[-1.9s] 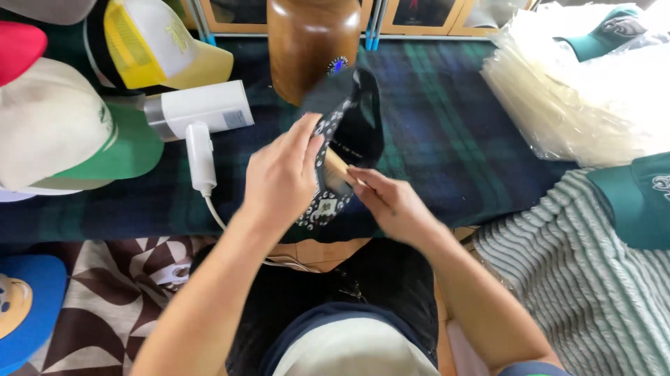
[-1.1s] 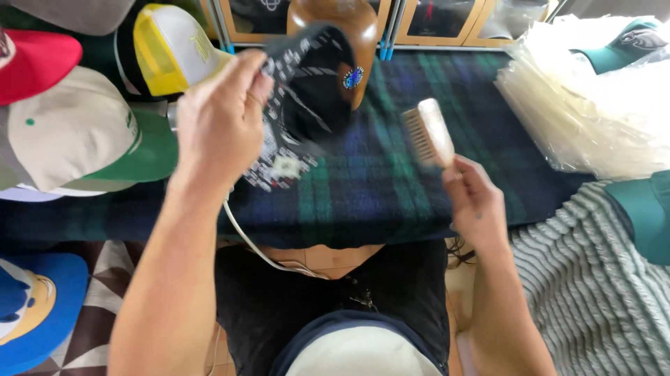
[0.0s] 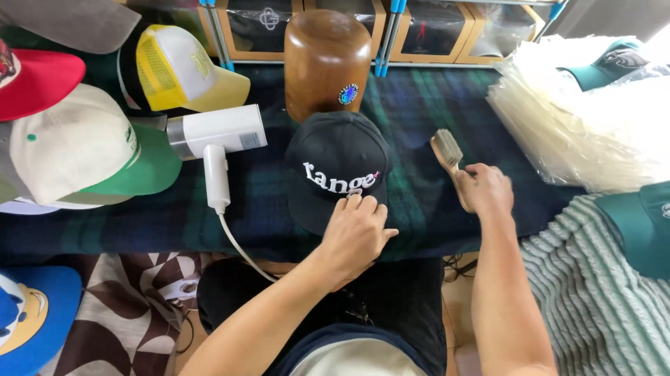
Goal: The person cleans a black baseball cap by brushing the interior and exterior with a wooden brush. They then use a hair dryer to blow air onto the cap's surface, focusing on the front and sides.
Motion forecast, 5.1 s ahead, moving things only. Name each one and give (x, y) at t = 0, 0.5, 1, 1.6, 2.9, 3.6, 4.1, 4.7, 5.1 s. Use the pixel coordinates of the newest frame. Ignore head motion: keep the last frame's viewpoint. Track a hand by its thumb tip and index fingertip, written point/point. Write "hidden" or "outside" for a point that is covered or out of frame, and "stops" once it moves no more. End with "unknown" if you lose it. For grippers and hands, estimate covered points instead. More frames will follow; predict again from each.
black baseball cap with white "range" lettering: (337, 169) (336, 165) (333, 90) (329, 63) (333, 133) (335, 138) (336, 139) stops
wooden brush: (452, 163) (455, 170) (455, 170) (455, 170) (455, 170) (455, 170) (455, 170) (450, 163) (438, 103)
left hand: (398, 228)/(380, 210) (292, 123)/(291, 143) (285, 70)/(290, 52) (283, 36)/(287, 32) (275, 153)/(267, 140) (276, 84)/(287, 81) (290, 67)/(301, 75) (271, 133)/(252, 107) (329, 98)/(300, 70)
right hand: (460, 172)/(468, 170) (379, 139)/(374, 143) (386, 73)/(383, 39) (363, 51)/(355, 47) (394, 150)/(391, 140) (382, 76)/(377, 82) (387, 81)/(379, 83) (447, 181)/(463, 168) (435, 128)/(448, 107)

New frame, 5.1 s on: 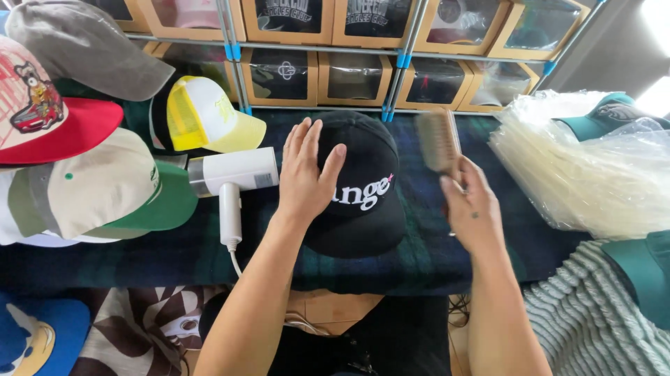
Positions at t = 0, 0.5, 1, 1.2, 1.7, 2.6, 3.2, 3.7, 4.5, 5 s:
black baseball cap with white "range" lettering: (354, 183) (354, 182) (351, 184) (353, 185) (350, 183) (351, 189) (341, 179) (338, 176) (349, 180) (352, 185)
wooden brush: (446, 157) (408, 191) (415, 157) (381, 122) (410, 187) (373, 85) (303, 109) (300, 123) (299, 133) (277, 144)
left hand: (344, 149)/(319, 124) (331, 151)/(317, 126) (328, 153)/(315, 128) (328, 152)/(316, 128) (326, 148)/(315, 124) (377, 128)/(360, 96) (291, 110)/(286, 115) (293, 132)/(279, 143) (291, 143)/(287, 136) (270, 164)/(263, 149)
right hand: (443, 178)/(454, 159) (414, 188)/(405, 175) (428, 182)/(429, 164) (400, 142)/(393, 127) (419, 203)/(413, 195) (387, 135)/(395, 119) (343, 165)/(343, 145) (345, 162)/(342, 145) (370, 119)/(358, 113) (378, 120)/(371, 116)

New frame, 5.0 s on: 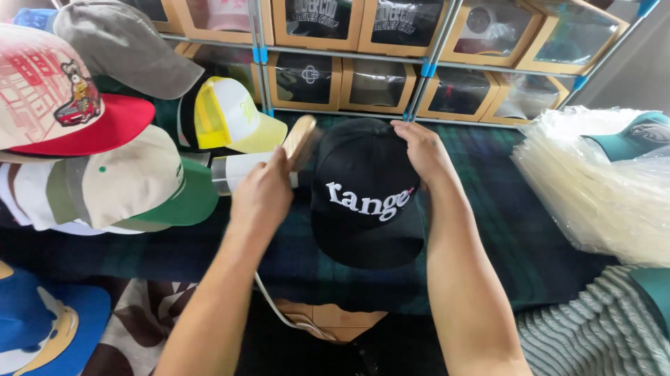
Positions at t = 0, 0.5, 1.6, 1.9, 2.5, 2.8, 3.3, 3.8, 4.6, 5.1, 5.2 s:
wooden brush: (295, 148) (342, 111) (331, 196) (299, 250) (433, 247) (462, 225) (437, 171) (437, 182) (475, 217) stops
left hand: (287, 168)/(281, 152) (327, 116)/(316, 128) (303, 252)/(296, 235) (322, 250)/(319, 234) (326, 259)/(315, 230) (321, 254)/(313, 226) (323, 253)/(317, 224) (323, 256)/(311, 226) (316, 123)/(323, 126) (317, 117)/(323, 123) (312, 121)/(321, 133)
right hand: (399, 128)/(392, 123) (398, 145)/(398, 135) (359, 240)/(354, 214) (325, 261)/(325, 249) (465, 256)/(453, 252) (485, 245)/(483, 231) (452, 186)/(444, 195) (444, 191)/(446, 192) (419, 142)/(415, 136) (410, 137)/(405, 130) (413, 137)/(413, 130)

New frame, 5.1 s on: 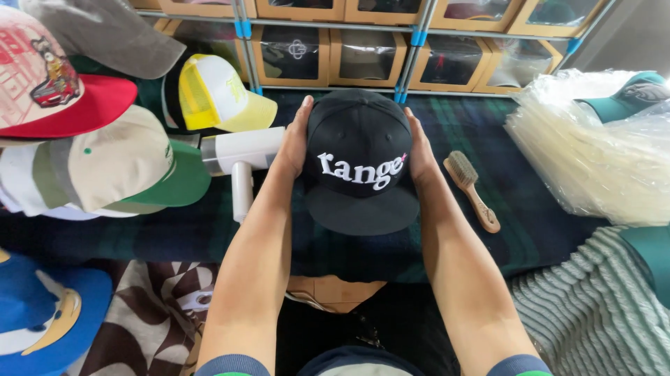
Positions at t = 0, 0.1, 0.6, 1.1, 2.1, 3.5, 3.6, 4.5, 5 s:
white hair dryer (handheld steamer): (243, 155) (243, 155) (246, 156) (274, 23) (372, 26) (387, 27) (382, 24) (333, 30) (306, 30)
left hand: (310, 95)/(317, 102) (305, 99)/(315, 113) (251, 177)/(242, 180) (271, 69)/(251, 59) (337, 39)/(332, 19) (354, 43)/(346, 26) (340, 36)/(338, 26) (300, 58)/(287, 47) (282, 58)/(273, 57)
right hand: (407, 113)/(401, 107) (410, 112)/(410, 107) (419, 128)/(404, 131) (389, 133)/(400, 103) (382, 140)/(389, 115) (382, 144)/(389, 117) (380, 146)/(388, 118) (378, 86)/(361, 87) (373, 88)/(364, 100)

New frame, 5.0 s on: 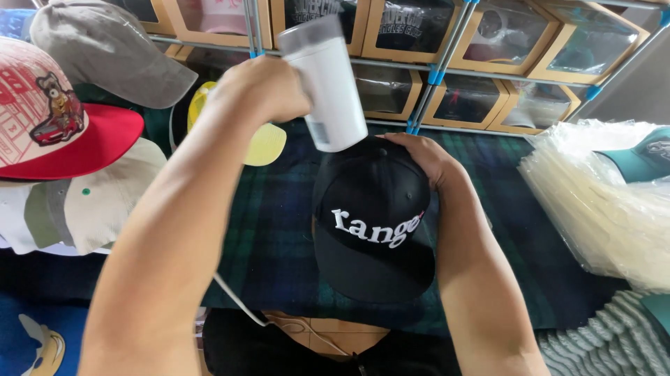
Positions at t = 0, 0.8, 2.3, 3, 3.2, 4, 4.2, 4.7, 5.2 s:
white hair dryer (handheld steamer): (322, 86) (257, 195) (274, 156) (361, 281) (480, 273) (482, 199) (474, 184) (484, 250) (465, 116)
left hand: (295, 105)/(286, 100) (265, 222)/(259, 225) (267, 183)/(262, 188) (376, 331)/(366, 294) (353, 257)/(363, 243) (356, 147)/(364, 131) (357, 147)/(366, 132) (358, 144)/(365, 130) (396, 179)/(381, 146)
right hand: (386, 134)/(375, 142) (393, 157)/(388, 144) (407, 147)/(405, 131) (400, 315)/(380, 277) (457, 324)/(448, 343) (486, 264)/(486, 223) (479, 248)/(481, 207) (480, 302)/(475, 316) (495, 149)/(495, 126)

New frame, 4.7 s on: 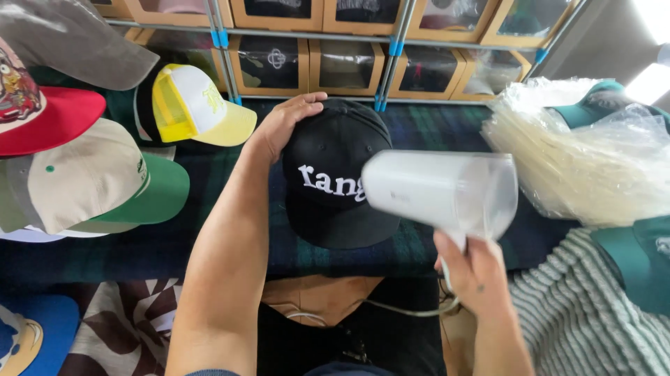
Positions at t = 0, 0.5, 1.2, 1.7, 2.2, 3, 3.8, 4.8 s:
black baseball cap with white "range" lettering: (339, 173) (350, 178) (352, 171) (350, 171) (353, 173) (356, 175) (353, 176) (340, 174)
white hair dryer (handheld steamer): (442, 193) (414, 70) (392, 56) (393, 87) (445, 110) (430, 131) (379, 54) (377, 67)
left hand: (320, 107)/(328, 96) (358, 136)/(344, 108) (354, 144)/(343, 120) (357, 142)/(338, 117) (358, 144)/(338, 118) (352, 145)/(331, 117) (352, 146)/(337, 120) (315, 96)/(322, 108)
right hand: (441, 238)/(440, 254) (440, 94)/(442, 80) (420, 68)/(422, 56) (417, 86)/(421, 105) (472, 133)/(468, 131) (449, 147)/(439, 152) (408, 53)/(408, 58) (408, 88)/(411, 66)

